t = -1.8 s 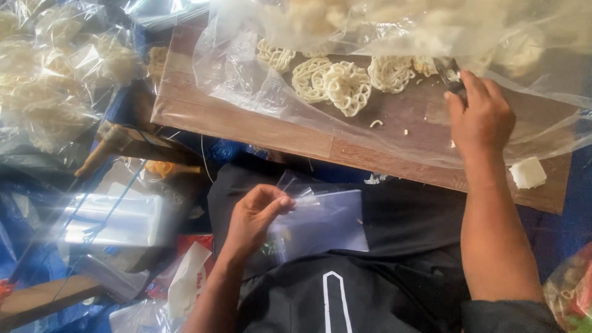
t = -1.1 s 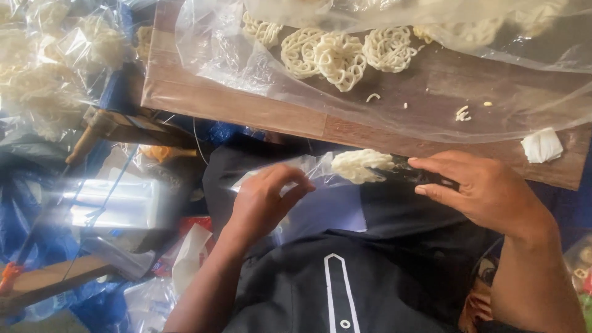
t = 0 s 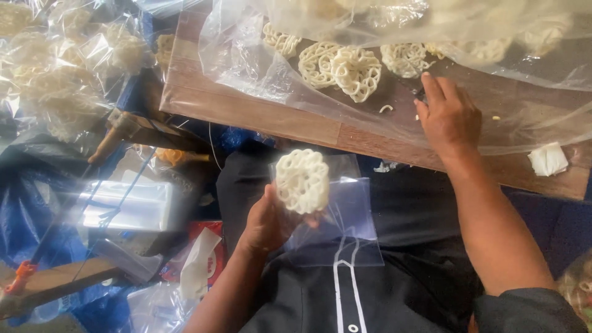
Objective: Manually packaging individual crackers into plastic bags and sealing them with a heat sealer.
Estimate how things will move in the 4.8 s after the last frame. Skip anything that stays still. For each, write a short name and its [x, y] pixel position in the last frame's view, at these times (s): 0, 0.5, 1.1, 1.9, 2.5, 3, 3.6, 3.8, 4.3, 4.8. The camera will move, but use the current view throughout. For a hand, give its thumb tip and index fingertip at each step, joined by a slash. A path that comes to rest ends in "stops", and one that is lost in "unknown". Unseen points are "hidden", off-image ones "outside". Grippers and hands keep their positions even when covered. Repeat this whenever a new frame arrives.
metal tongs: [421, 93] [438, 132] [421, 185] [407, 211] [469, 119] [395, 151] stops
round white cracker: [302, 180] [325, 174] [331, 214] [329, 219] [311, 190] [260, 189] [152, 222] [143, 233] stops
round white cracker: [406, 56] [401, 107] [369, 186] [362, 207] [324, 197] [254, 187] [143, 222] [132, 234] [134, 239] [137, 233]
small clear plastic bag: [316, 190] [325, 180] [327, 216] [339, 216] [317, 185] [255, 176] [144, 217] [133, 229] [135, 235] [134, 230]
left hand: [271, 191]/[306, 165] [314, 197]/[317, 165] [322, 217]/[321, 185] [328, 224]/[328, 195] [290, 172]/[297, 165] [239, 175]/[225, 157] [108, 247]/[111, 245] [107, 261]/[94, 260] [104, 263]/[100, 259] [89, 259]/[86, 260]
right hand: [423, 103]/[427, 77] [455, 160]/[452, 128] [438, 204]/[414, 183] [416, 225]/[397, 206] [437, 162]/[460, 129] [261, 154]/[263, 153] [146, 185]/[158, 181] [135, 198]/[140, 189] [135, 200]/[132, 197] [111, 187]/[128, 176]

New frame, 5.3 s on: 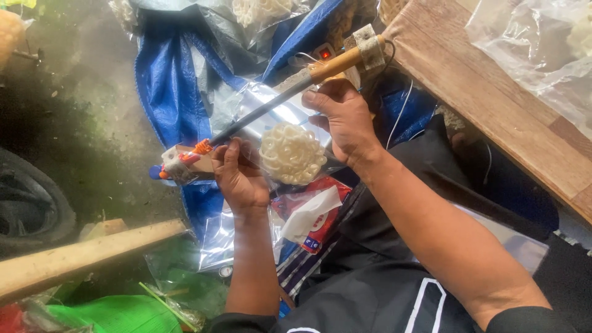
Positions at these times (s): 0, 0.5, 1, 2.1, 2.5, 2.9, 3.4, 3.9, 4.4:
round white cracker: [291, 154] [318, 161] hidden hidden hidden hidden hidden hidden hidden
round white cracker: [293, 153] [320, 159] hidden hidden hidden hidden hidden hidden hidden
small clear plastic bag: [287, 145] [314, 149] outside hidden hidden hidden hidden hidden hidden
small clear plastic bag: hidden hidden [519, 269] [564, 275] [576, 280] outside outside outside outside
left hand: [230, 144]/[224, 146] [257, 182]/[244, 153] [310, 145]/[352, 61] [528, 258]/[552, 247] [538, 260]/[541, 255] [571, 225]/[547, 236] [564, 235]/[563, 220] outside/[572, 242] [582, 280]/[584, 256]
right hand: [302, 91]/[320, 89] [341, 103]/[358, 101] outside outside outside outside outside outside outside

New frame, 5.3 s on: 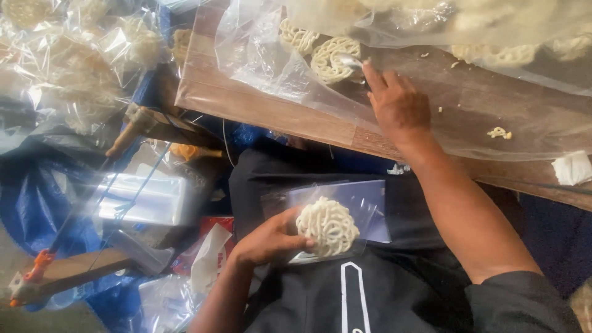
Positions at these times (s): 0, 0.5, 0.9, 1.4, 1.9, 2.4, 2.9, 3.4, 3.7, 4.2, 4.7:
metal tongs: [357, 68] [426, 111] [440, 185] [407, 215] [444, 167] [499, 128] [512, 123] stops
round white cracker: [327, 226] [318, 165] [348, 188] [378, 214] [371, 201] [356, 209] [358, 221] [367, 228] [367, 224] [333, 203] [258, 152]
round white cracker: [335, 60] [401, 87] [413, 181] [401, 214] [396, 188] [369, 196] [367, 216] [375, 225] [373, 221] [336, 199] [252, 150]
small clear plastic bag: [331, 227] [319, 167] [352, 184] [377, 213] [373, 197] [365, 199] [363, 209] [368, 217] [366, 211] [329, 192] [256, 143]
left hand: [315, 248]/[322, 214] [311, 193]/[307, 159] [331, 208]/[339, 169] [365, 238]/[369, 192] [362, 215]/[359, 180] [349, 200]/[349, 175] [365, 215]/[359, 182] [372, 234]/[362, 178] [367, 231]/[355, 173] [315, 177]/[317, 170] [201, 144]/[212, 127]
right hand: [373, 93]/[369, 64] [444, 133]/[432, 100] [478, 202]/[450, 174] [445, 224]/[417, 203] [484, 189]/[461, 158] [495, 147]/[513, 112] [391, 226]/[384, 200] [392, 227]/[386, 188] [396, 229]/[390, 194] [377, 206]/[363, 163] [282, 113]/[279, 114]

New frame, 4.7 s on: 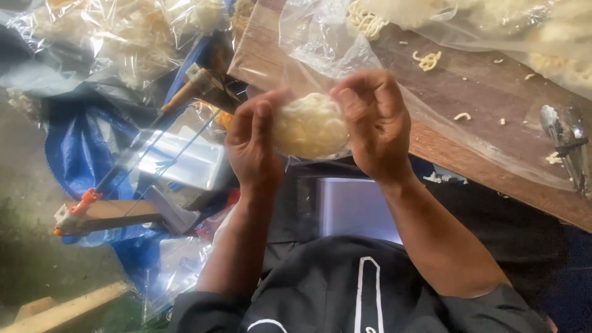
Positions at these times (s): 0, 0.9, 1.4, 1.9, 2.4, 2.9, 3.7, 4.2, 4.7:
metal tongs: [568, 146] hidden hidden hidden hidden hidden outside outside outside
round white cracker: [311, 129] [211, 177] [184, 190] [183, 185] [182, 186] [178, 183] outside hidden hidden
round white cracker: [312, 124] [212, 173] [184, 187] [183, 182] [182, 183] [179, 181] outside hidden hidden
small clear plastic bag: [312, 118] [202, 170] [177, 184] [176, 179] [175, 181] [172, 178] outside hidden hidden
small clear plastic bag: hidden hidden hidden hidden hidden hidden [397, 214] [420, 219] [434, 220]
left hand: [259, 110]/[269, 96] [172, 194]/[160, 182] [136, 199]/[129, 196] [135, 197]/[129, 200] [133, 197]/[127, 204] [129, 198]/[124, 206] [283, 142]/[293, 117] [404, 199]/[407, 188] [400, 190]/[401, 187]
right hand: [347, 92]/[342, 93] [219, 135]/[208, 127] [175, 141]/[190, 134] [168, 134]/[188, 129] [168, 135]/[188, 131] [164, 135]/[185, 133] outside outside outside

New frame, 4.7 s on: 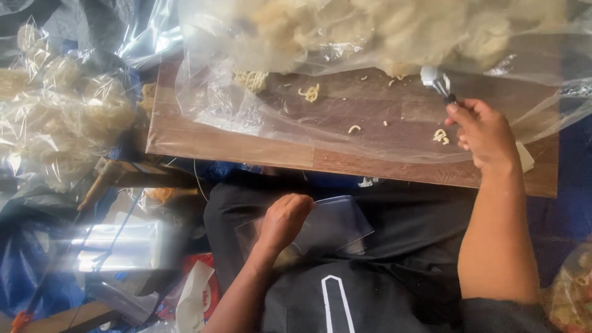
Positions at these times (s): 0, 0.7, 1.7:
metal tongs: [444, 92] hidden [446, 154]
small clear plastic bag: [331, 225] [313, 226] [309, 223]
large clear plastic sack of crackers: [375, 51] [363, 39] [336, 64]
round white cracker: hidden [423, 72] [412, 113]
left hand: [310, 206]/[309, 203] [309, 210]/[305, 206] [319, 229]/[318, 217]
right hand: [452, 110]/[451, 109] outside [470, 170]/[463, 170]

